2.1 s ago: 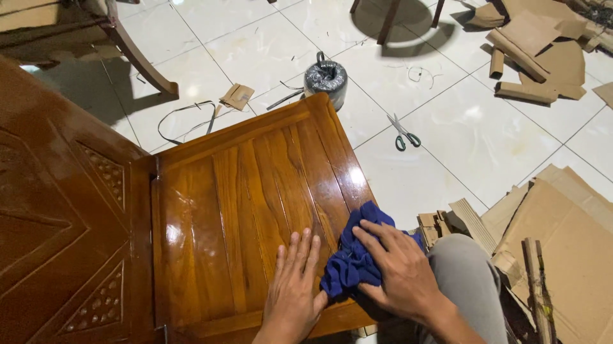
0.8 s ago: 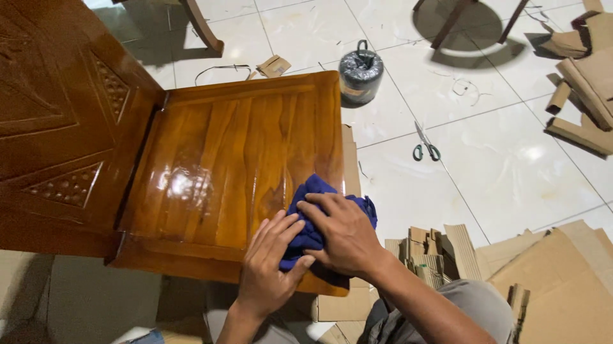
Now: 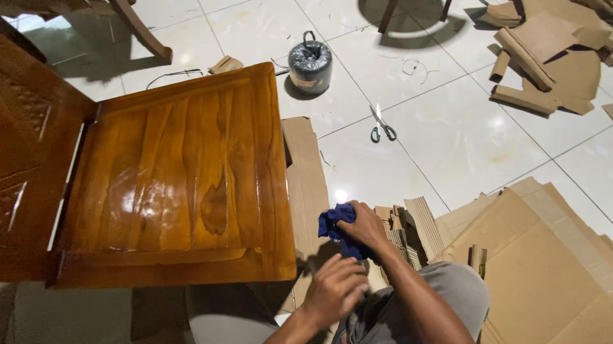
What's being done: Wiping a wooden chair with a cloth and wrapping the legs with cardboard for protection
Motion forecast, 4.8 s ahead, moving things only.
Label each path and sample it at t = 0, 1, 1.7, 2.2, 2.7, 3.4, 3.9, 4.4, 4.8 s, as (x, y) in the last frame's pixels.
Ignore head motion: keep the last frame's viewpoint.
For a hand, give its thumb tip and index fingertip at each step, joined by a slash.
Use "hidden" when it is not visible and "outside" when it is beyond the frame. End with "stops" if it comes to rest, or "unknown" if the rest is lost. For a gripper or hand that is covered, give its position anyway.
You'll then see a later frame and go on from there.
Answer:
varnished wooden chair: (172, 177) (172, 177) (173, 181) (168, 185) (149, 184) (146, 195) (141, 189) (121, 206) (109, 209)
blue cloth: (343, 229) (347, 179) (349, 214) stops
left hand: (364, 285)/(366, 283) (324, 273)/(326, 270) (153, 300)/(138, 288) (182, 279)/(140, 295) (173, 269)/(125, 291) (89, 282)/(119, 261) (101, 280)/(123, 259) (114, 284)/(131, 267) (106, 286)/(130, 274)
right hand: (339, 224)/(346, 207) (343, 175)/(366, 162) (261, 228)/(284, 178) (252, 239)/(280, 181) (236, 236)/(264, 185) (265, 255)/(275, 220) (267, 238)/(271, 206) (261, 187)/(258, 164) (250, 176)/(250, 158)

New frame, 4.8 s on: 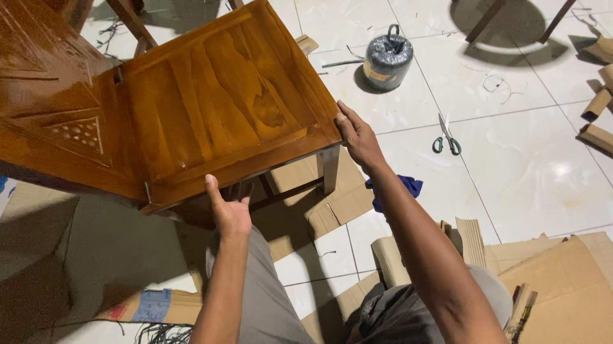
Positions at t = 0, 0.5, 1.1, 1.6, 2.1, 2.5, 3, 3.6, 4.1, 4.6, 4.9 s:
varnished wooden chair: (216, 110) (221, 110) (221, 110) (221, 110) (221, 110) (221, 110) (221, 110) (221, 110) (233, 122) (221, 128) (176, 150)
curled corrugated cardboard piece: (388, 260) (388, 260) (387, 248) (396, 231) (385, 175) (361, 177) (337, 176) (334, 185) (343, 188) (330, 194) (302, 200)
left hand: (200, 171)/(208, 179) (347, 226)/(344, 226) (369, 244)/(371, 242) (367, 245)/(367, 241) (357, 239)/(355, 237) (334, 228)/(335, 223) (298, 236)/(297, 228) (190, 244)/(173, 256) (193, 238)/(192, 245) (170, 250)/(168, 253) (123, 281)/(128, 282)
right hand: (337, 114)/(338, 102) (394, 214)/(393, 210) (390, 269)/(405, 247) (390, 248)/(397, 242) (389, 185)/(388, 168) (367, 190)/(364, 176) (358, 171)/(348, 157) (355, 175)/(363, 163) (347, 179)/(358, 170) (330, 188)/(337, 176) (302, 199)/(303, 188)

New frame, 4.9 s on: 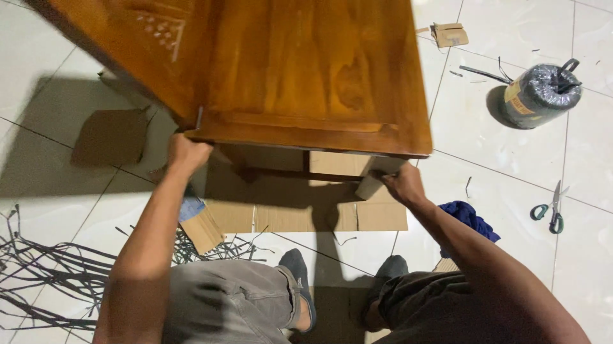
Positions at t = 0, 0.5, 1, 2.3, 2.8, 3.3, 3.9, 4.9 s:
varnished wooden chair: (302, 67) (247, 62) (251, 61) (247, 69) stops
curled corrugated cardboard piece: (376, 177) (341, 173) (344, 166) (347, 162) (349, 163) (339, 165) stops
short black string: (338, 239) (338, 239) (338, 239) (338, 239) (338, 239) (338, 239) (338, 239) (300, 224)
left hand: (204, 145)/(207, 149) (146, 155)/(148, 159) (244, 188)/(234, 183) (360, 170)/(339, 159) (364, 172)/(335, 160) (327, 183)/(322, 183) (276, 218)/(276, 214) (292, 231)/(293, 228)
right hand: (376, 177)/(383, 168) (336, 176)/(344, 162) (338, 173)/(354, 152) (356, 175)/(363, 154) (353, 176)/(366, 155) (355, 201)/(368, 180) (322, 239)/(317, 231) (315, 251)/(304, 234)

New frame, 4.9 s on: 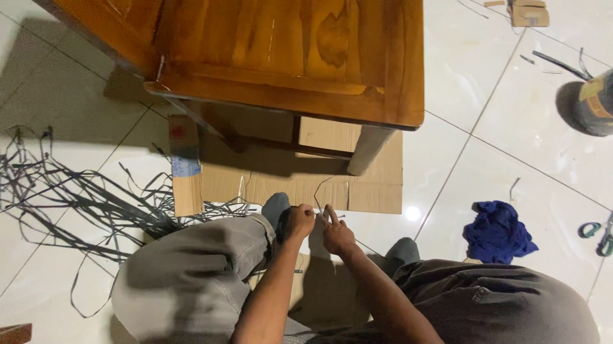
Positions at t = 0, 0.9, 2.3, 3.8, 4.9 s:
short black string: (318, 205) (321, 216) (415, 153) (365, 131) (380, 140)
left hand: (309, 211)/(310, 209) (313, 200)/(312, 199) (359, 146)/(357, 147) (343, 123)/(332, 122) (371, 142)/(370, 147)
right hand: (330, 235)/(321, 216) (327, 222)/(327, 217) (463, 148)/(459, 153) (367, 131)/(385, 126) (394, 137)/(389, 131)

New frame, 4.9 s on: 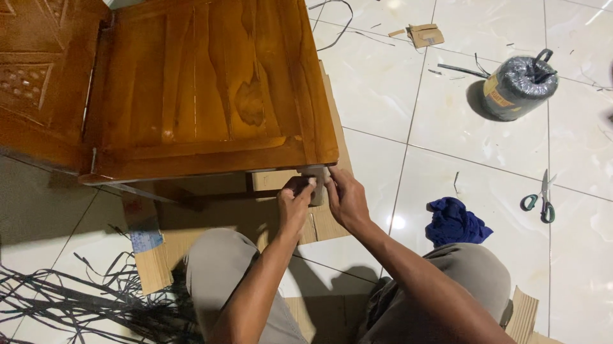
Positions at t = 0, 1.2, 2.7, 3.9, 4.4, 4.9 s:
short black string: (319, 180) (324, 175) (320, 190) (317, 191) (320, 193) (325, 198)
left hand: (312, 183)/(313, 186) (317, 188)/(313, 187) (318, 188)/(316, 189) (318, 191)/(316, 192) stops
right hand: (327, 178)/(323, 172) (339, 165)/(337, 170) (327, 196)/(327, 196) (322, 199)/(321, 201) (323, 208)/(324, 209) (345, 213)/(344, 215)

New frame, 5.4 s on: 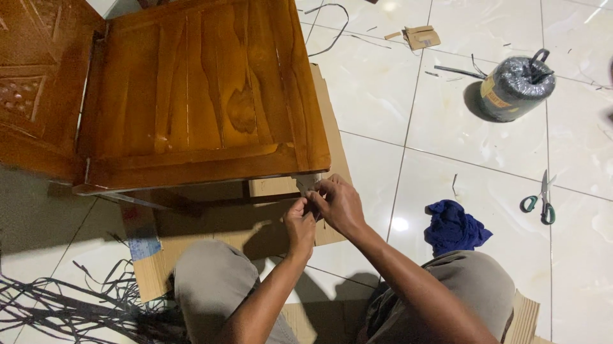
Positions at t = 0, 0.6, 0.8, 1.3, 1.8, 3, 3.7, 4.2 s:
left hand: (317, 208)/(319, 204) (320, 199)/(318, 198) (316, 196)/(315, 198) (321, 195)/(317, 200) (319, 194)/(316, 199) (304, 191)/(312, 198) (317, 192)/(316, 195) (322, 202)/(319, 199)
right hand: (312, 194)/(318, 194) (322, 200)/(324, 199) (328, 200)/(331, 201) (334, 203)/(330, 204) (325, 201)/(325, 185) (323, 194)/(323, 194) (327, 195)/(323, 190) (329, 199)/(327, 196)

